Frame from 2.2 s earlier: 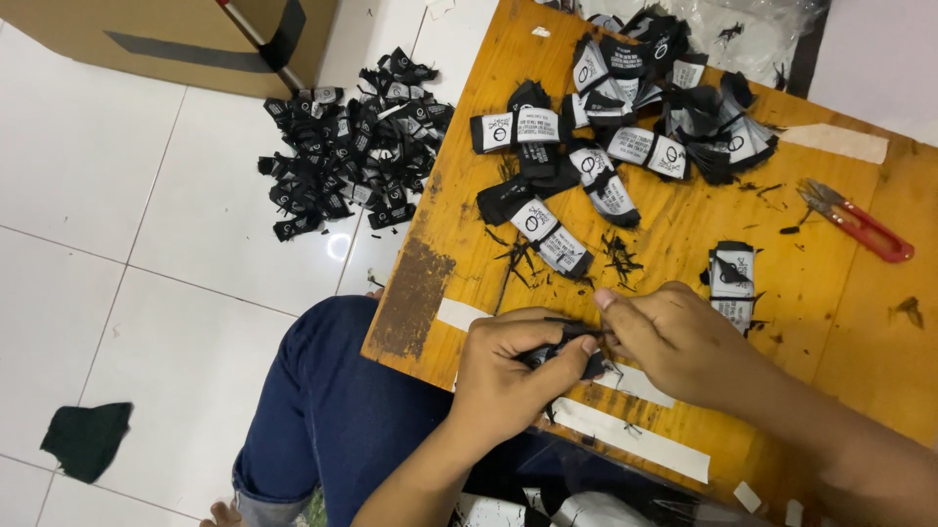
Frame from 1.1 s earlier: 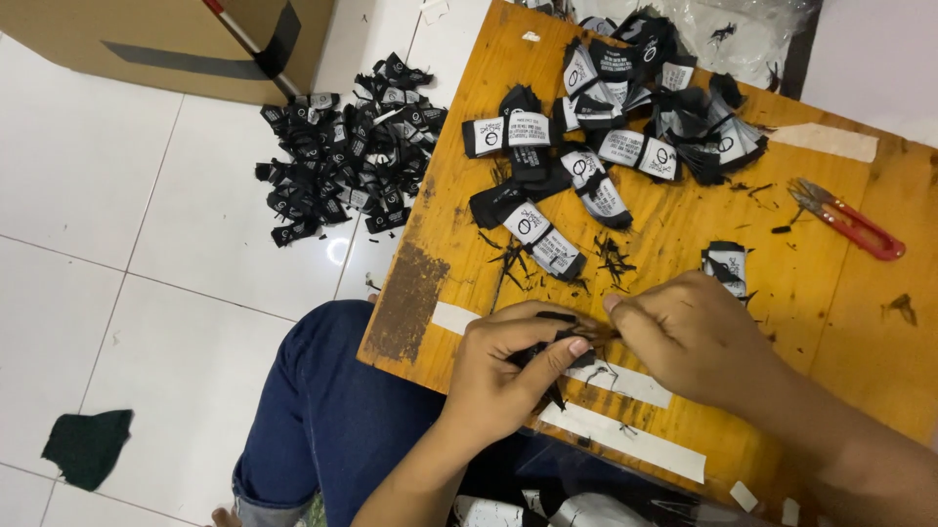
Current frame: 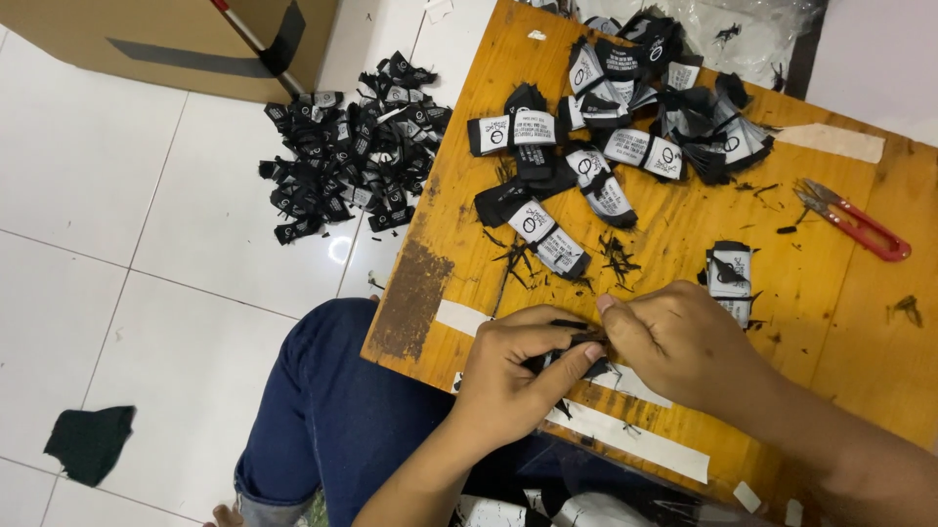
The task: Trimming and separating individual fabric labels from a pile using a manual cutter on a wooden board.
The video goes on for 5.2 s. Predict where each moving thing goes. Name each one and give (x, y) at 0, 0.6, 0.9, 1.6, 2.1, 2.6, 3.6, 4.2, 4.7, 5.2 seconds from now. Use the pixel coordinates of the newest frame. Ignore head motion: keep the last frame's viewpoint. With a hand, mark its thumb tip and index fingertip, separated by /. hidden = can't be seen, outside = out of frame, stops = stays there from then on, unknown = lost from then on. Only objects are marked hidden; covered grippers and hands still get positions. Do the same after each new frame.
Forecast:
bundle of black and white fabric labels: (566, 359) (565, 357) (565, 357) (562, 352) (561, 363) (571, 348) (575, 339) stops
black thread snips: (598, 335) (598, 334) (598, 333) (666, 281) (650, 313) (705, 257) (652, 304) (653, 297) (670, 299) (662, 313)
left hand: (597, 355)/(602, 349) (597, 354)/(603, 351) (597, 353)/(602, 350) (587, 346)/(602, 319) (587, 353)/(607, 339) (581, 356)/(615, 349) (564, 326)/(561, 309) (572, 344)/(569, 304) stops
right hand: (608, 312)/(652, 370) (604, 313)/(645, 366) (605, 308)/(643, 370) (642, 300)/(623, 302) (583, 345)/(576, 268) (633, 270)/(634, 214) (601, 316)/(591, 299) (608, 309)/(592, 293) (614, 313)/(603, 291) (604, 322)/(597, 304)

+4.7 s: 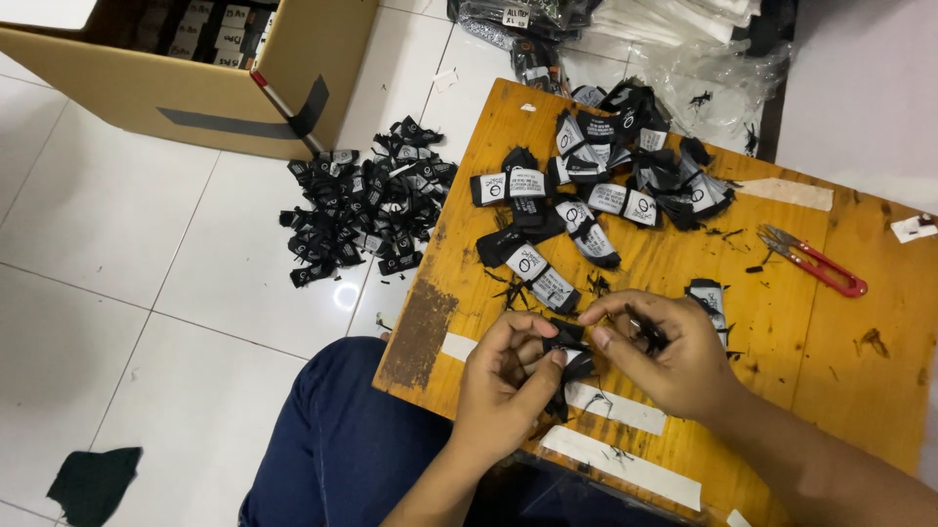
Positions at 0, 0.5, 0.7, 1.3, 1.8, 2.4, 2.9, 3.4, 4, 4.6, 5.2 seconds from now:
bundle of black and white fabric labels: (567, 360) (569, 364) (565, 367) (564, 369) (562, 370) (546, 366) stops
black thread snips: (646, 329) (640, 342) (637, 339) (629, 329) (626, 325) (591, 337) (590, 346) stops
left hand: (559, 364)/(557, 335) (562, 364)/(558, 333) (564, 363)/(568, 343) (568, 368)/(565, 350) (568, 367)/(571, 356) (549, 360)/(552, 347) stops
right hand: (599, 343)/(588, 322) (590, 351)/(583, 334) (589, 349)/(580, 332) (584, 349)/(575, 333) (584, 351)/(573, 330) (590, 329)/(589, 369) (596, 340)/(603, 376) (586, 327)/(613, 389) (588, 326)/(621, 387) stops

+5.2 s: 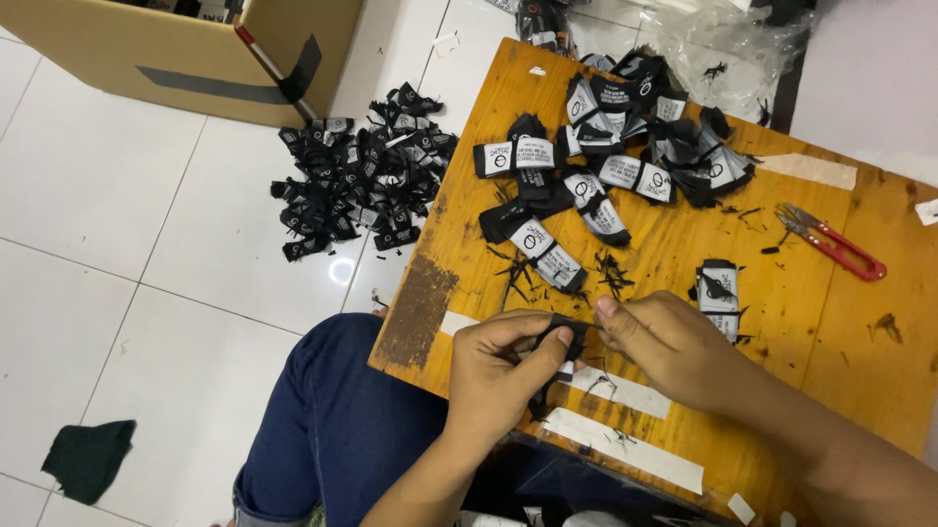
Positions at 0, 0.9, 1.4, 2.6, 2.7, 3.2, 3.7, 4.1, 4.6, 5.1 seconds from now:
bundle of black and white fabric labels: (560, 351) (566, 357) (574, 352) (578, 338) (575, 336) (574, 341) (578, 342) (583, 353) (545, 355) (536, 361)
black thread snips: (599, 326) (597, 333) (626, 301) (666, 317) (672, 328) (655, 352) (677, 321) (665, 326) (619, 286) (579, 319)
left hand: (564, 341)/(568, 331) (575, 347)/(575, 338) (578, 351)/(584, 331) (581, 354)/(570, 335) (577, 346)/(561, 342) (571, 350)/(569, 310) (576, 348)/(572, 324) (590, 357)/(572, 358) (558, 337)/(540, 293) (558, 329)/(532, 296)
right hand: (603, 305)/(636, 373) (595, 316)/(642, 376) (640, 275)/(616, 330) (608, 326)/(609, 317) (610, 335)/(609, 321) (592, 365)/(595, 343) (614, 336)/(614, 306) (602, 341)/(603, 325) (614, 305)/(591, 299) (598, 289)/(644, 359)

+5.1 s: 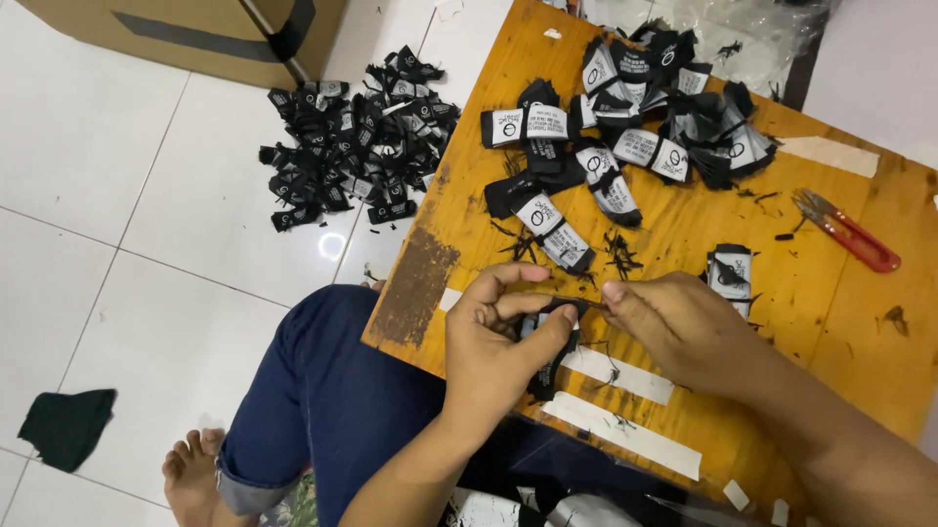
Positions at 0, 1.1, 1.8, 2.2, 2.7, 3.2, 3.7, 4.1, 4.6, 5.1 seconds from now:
bundle of black and white fabric labels: (545, 346) (552, 350) (551, 353) (552, 353) (569, 343) (580, 338) (576, 334) (581, 340) (578, 343) (563, 331)
black thread snips: (592, 305) (596, 309) (592, 305) (590, 305) (665, 291) (670, 307) (657, 352) (660, 305) (664, 314) (676, 272)
left hand: (570, 314)/(544, 279) (575, 315)/(549, 278) (578, 319)/(551, 280) (578, 318)/(554, 284) (590, 333)/(558, 268) (560, 319)/(561, 271) (555, 312)/(553, 273) (571, 314)/(563, 276) (608, 345)/(604, 313) (571, 325)/(574, 317)
right hand: (614, 274)/(656, 348) (611, 277)/(651, 351) (613, 286)/(651, 358) (610, 288)/(652, 357) (604, 316)/(604, 287) (610, 314)/(604, 298) (614, 350)/(599, 355) (594, 338)/(608, 292) (603, 332)/(602, 313) (629, 285)/(618, 280)

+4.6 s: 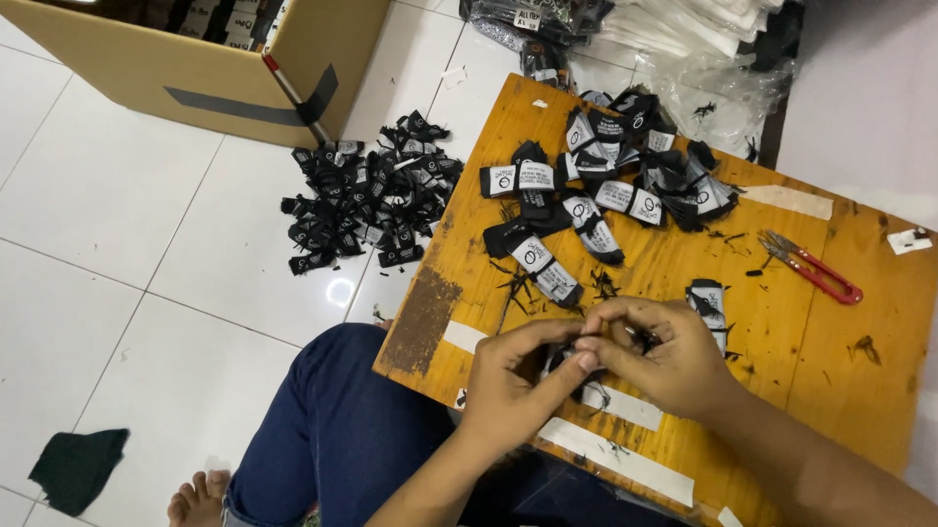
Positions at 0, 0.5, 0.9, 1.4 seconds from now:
bundle of black and white fabric labels: (566, 363) (552, 352) (546, 351) (537, 352)
black thread snips: (642, 337) (651, 300) (589, 332) (580, 335)
left hand: (591, 362)/(587, 335) (559, 347)/(562, 341) (556, 342)/(551, 332) (545, 335)/(543, 329)
right hand: (589, 354)/(587, 336) (611, 311)/(601, 307) (600, 312)/(607, 366) (587, 322)/(608, 378)

